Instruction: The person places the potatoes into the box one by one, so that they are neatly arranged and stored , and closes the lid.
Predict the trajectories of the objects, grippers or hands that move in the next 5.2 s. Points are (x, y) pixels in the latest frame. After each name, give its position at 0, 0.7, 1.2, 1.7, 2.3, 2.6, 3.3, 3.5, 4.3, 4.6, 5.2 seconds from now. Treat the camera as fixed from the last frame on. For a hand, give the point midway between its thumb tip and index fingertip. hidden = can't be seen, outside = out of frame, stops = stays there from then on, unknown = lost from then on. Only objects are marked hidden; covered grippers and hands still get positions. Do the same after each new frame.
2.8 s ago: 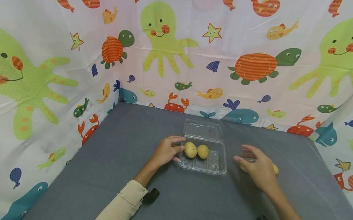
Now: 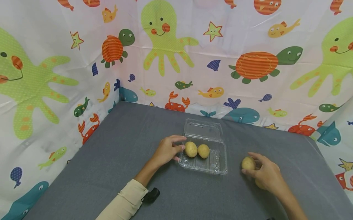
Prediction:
yellow oval potato: (248, 164) (247, 161) (245, 158) (241, 155) (232, 153) (229, 152) (223, 153) (222, 153) (218, 154) stops
right hand: (245, 161) (243, 157) (240, 153) (238, 151) (230, 150) (227, 150) (221, 150) (220, 151) (215, 152) stops

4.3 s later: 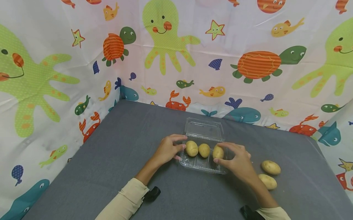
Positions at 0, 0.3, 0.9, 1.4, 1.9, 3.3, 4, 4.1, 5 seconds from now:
right hand: (216, 151) (215, 151) (214, 152) (213, 153) (214, 153) (224, 149) (237, 151) (240, 151) (256, 156)

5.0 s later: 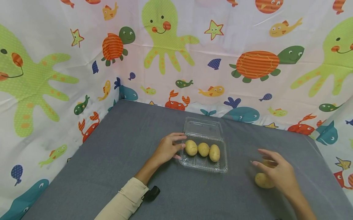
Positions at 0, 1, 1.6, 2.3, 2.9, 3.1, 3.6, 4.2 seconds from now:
right hand: (255, 155) (263, 159) (268, 162) (269, 162) (271, 164) (269, 163) stops

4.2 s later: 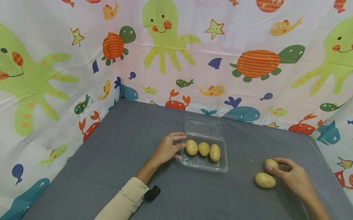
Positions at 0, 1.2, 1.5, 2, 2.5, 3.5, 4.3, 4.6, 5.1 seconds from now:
yellow oval potato: (271, 166) (276, 170) (277, 172) (278, 172) (279, 171) (269, 164) (251, 159) (246, 157) (238, 156)
right hand: (270, 161) (272, 164) (274, 166) (274, 168) (275, 167) (265, 161) (247, 157) (242, 155) (235, 154)

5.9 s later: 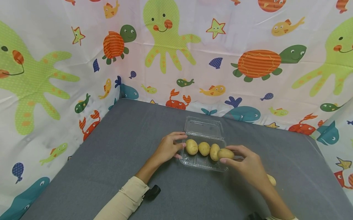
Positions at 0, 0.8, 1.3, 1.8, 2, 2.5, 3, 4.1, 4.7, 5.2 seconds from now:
yellow oval potato: (226, 155) (213, 155) (207, 156) (202, 157) (201, 157) (196, 157) (194, 157) (191, 158) stops
right hand: (223, 153) (212, 154) (205, 155) (200, 157) (199, 156) (195, 155) stops

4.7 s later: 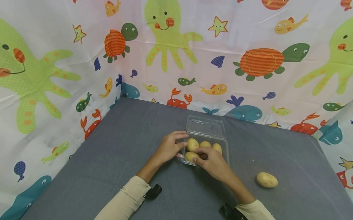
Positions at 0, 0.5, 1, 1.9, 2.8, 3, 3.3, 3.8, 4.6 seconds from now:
right hand: (194, 154) (194, 154) (200, 153) (220, 154) (239, 159) (244, 160) (251, 162) (258, 165) (261, 172)

